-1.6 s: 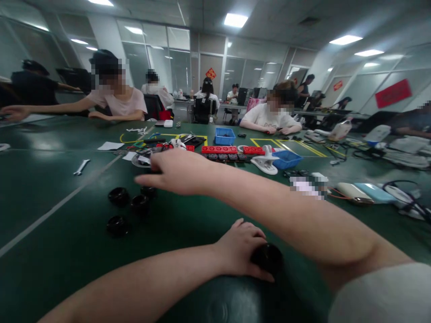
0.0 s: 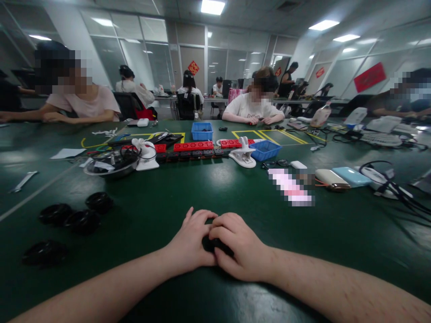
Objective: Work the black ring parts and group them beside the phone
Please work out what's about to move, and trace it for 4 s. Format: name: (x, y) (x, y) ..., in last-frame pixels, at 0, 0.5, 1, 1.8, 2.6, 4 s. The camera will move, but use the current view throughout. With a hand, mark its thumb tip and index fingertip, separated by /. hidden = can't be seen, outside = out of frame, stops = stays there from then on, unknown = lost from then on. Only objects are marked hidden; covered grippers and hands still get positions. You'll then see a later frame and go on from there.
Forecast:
black ring part: (215, 244) (206, 259) (216, 257) (224, 246) stops
white earbud case: (298, 165) (298, 165) (298, 165) hidden (327, 226) (353, 262)
left hand: (216, 256)/(222, 238) (213, 294)/(237, 243) (222, 277)/(229, 243) (226, 283)/(230, 223) (335, 274)/(305, 237) (377, 290)/(363, 271)
right hand: (219, 251)/(209, 243) (224, 310)/(219, 307) (207, 276)/(211, 252) unknown

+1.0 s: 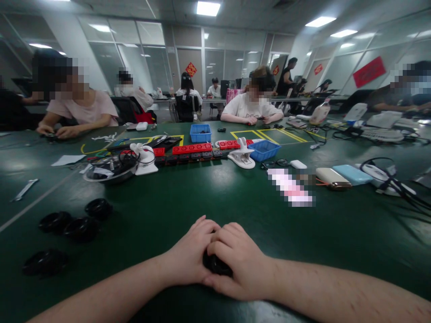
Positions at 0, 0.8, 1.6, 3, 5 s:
black ring part: (215, 262) (223, 250) stops
white earbud case: (298, 164) hidden (321, 224) (346, 259) (345, 251)
left hand: (222, 281)/(229, 246) (225, 288)/(229, 226) (336, 277)/(305, 239) (379, 292)/(365, 273) (369, 268)/(362, 260)

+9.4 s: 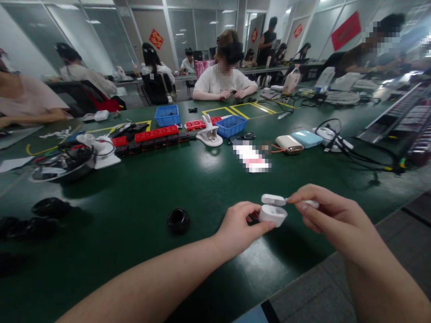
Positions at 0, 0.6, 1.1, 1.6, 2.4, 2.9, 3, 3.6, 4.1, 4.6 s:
white earbud: (306, 204) (286, 200) hidden hidden hidden hidden hidden hidden hidden hidden
short orange charging cable: (274, 149) (274, 149) (274, 149) (274, 149) (274, 149) (274, 149) (274, 149) (274, 149) (269, 147) (261, 148)
right hand: (293, 203)/(288, 202) (282, 203)/(278, 205) (289, 208)/(284, 177) (279, 208)/(278, 183) (237, 146)/(238, 142) (246, 146)/(247, 144) (245, 146)/(247, 144) (271, 163)/(265, 163) (276, 146)/(274, 141) (260, 146)/(260, 150)

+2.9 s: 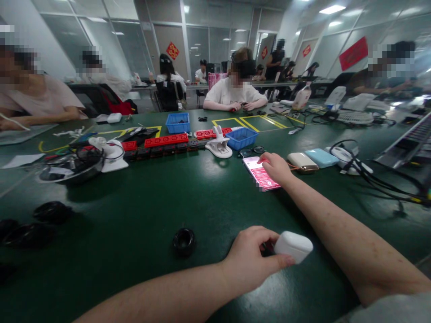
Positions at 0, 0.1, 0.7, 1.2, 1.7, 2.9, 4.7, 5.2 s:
white earbud case: (294, 247) (293, 247) (293, 246) (292, 244) (293, 245) (284, 236) hidden hidden
short orange charging cable: (291, 167) (291, 167) (291, 167) (283, 165) (274, 165) (276, 161) (291, 156) (292, 157)
left hand: (294, 262)/(285, 248) (294, 263)/(286, 248) (294, 262)/(286, 248) (294, 262)/(286, 249) (293, 259)/(286, 248) (290, 247)/(286, 238) unknown
right hand: (258, 162)/(259, 159) (257, 162)/(258, 159) (286, 183)/(279, 182) (290, 164)/(289, 160) (273, 163)/(273, 167) (276, 162)/(277, 160) (289, 155)/(288, 152) (291, 154)/(290, 152)

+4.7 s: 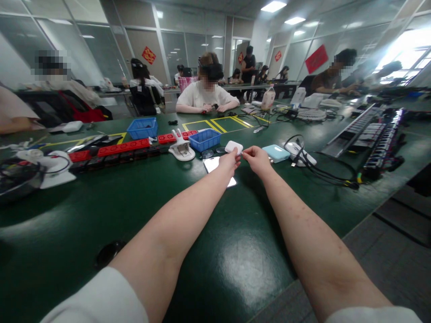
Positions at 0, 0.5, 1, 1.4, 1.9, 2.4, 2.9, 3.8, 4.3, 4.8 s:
black ring part: (108, 253) (108, 253) (108, 253) (108, 253) (108, 253) (108, 253) (93, 265) (80, 283) (60, 290) (35, 319)
short orange charging cable: (242, 153) (242, 154) (246, 155) (243, 157) (239, 160) (236, 162) stops
right hand: (241, 153)/(242, 151) (242, 152)/(243, 150) (244, 150)/(246, 148) (239, 155)/(242, 152) (232, 150)/(236, 146) (161, 189)/(166, 189) (46, 279)/(65, 269) outside/(15, 285) outside outside/(21, 311)

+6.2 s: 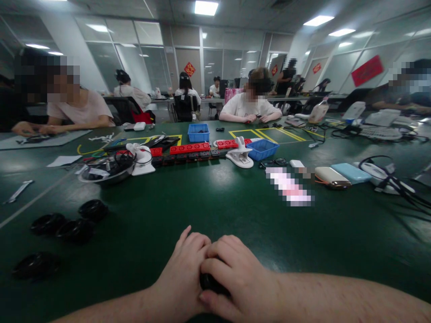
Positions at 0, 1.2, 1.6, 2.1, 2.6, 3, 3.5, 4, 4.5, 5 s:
black ring part: (211, 284) (212, 283) (210, 278) (209, 248) (209, 259) (207, 263) (194, 286) (207, 265) (192, 277) (200, 270)
left hand: (222, 298)/(219, 266) (215, 293)/(215, 254) (208, 284)/(219, 260) (208, 265)/(216, 249) (207, 280)/(209, 249) (203, 277)/(211, 259) (195, 314)/(227, 254) (209, 282)/(214, 258) (198, 307)/(221, 258) (208, 294)/(216, 267)
right hand: (202, 300)/(200, 275) (200, 314)/(196, 274) (206, 301)/(195, 286) (213, 262)/(209, 249) (210, 261)/(201, 249) (211, 272)/(199, 264) (206, 311)/(198, 306) (208, 286)/(201, 274) (210, 312)/(192, 304) (211, 295)/(198, 287)

